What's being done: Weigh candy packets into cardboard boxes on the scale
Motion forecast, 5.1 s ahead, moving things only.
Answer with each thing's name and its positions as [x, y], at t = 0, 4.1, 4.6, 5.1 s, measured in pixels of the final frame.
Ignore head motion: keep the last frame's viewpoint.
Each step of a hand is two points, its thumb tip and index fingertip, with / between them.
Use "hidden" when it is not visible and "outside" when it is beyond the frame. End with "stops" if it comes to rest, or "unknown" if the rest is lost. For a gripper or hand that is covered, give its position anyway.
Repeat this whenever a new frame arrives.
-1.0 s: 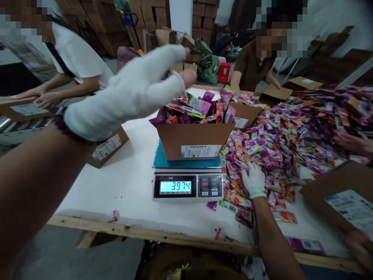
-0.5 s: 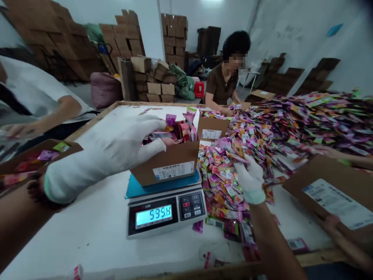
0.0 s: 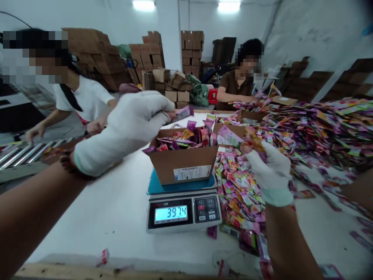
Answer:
pink candy packet: hidden hidden [202, 121] [216, 172]
right hand: [241, 147]/[242, 148] [234, 146]/[236, 137] [241, 184]/[241, 181] unknown

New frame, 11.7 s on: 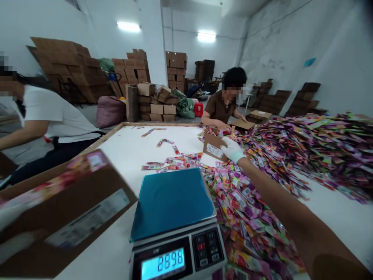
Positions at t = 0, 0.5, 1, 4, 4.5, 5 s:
cardboard box of candy: hidden hidden [48, 208] [38, 212] stops
cardboard box of candy: [216, 145] [216, 147] [179, 187] [185, 191] stops
pink and orange candy packets: hidden hidden hidden hidden [211, 155] [265, 135]
right hand: [217, 143]/[217, 139] [214, 148]/[217, 145] [200, 186]/[203, 184] [229, 217]/[224, 208] stops

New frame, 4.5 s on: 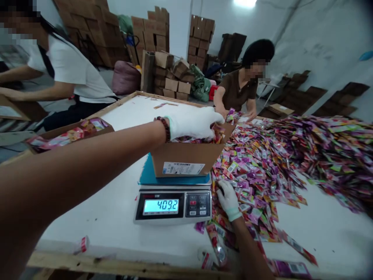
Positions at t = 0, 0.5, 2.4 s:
cardboard box of candy: [186, 154] [186, 154] [176, 152]
pink and orange candy packets: [218, 129] [278, 113] hidden
left hand: [213, 135]/[217, 131] [269, 75]/[268, 77] [184, 137]/[178, 142]

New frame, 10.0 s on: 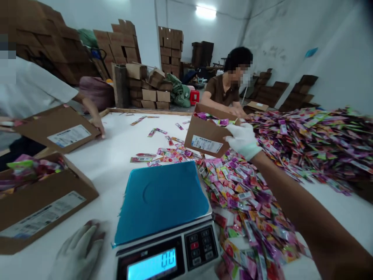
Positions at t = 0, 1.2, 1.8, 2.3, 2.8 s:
cardboard box of candy: [211, 132] [169, 190] stops
bunch of purple candy packets: hidden hidden hidden [193, 132] [255, 139]
left hand: [96, 241]/[98, 228] [99, 243]/[98, 235] [94, 244]/[96, 233] [94, 246]/[98, 235] [75, 233]/[79, 223]

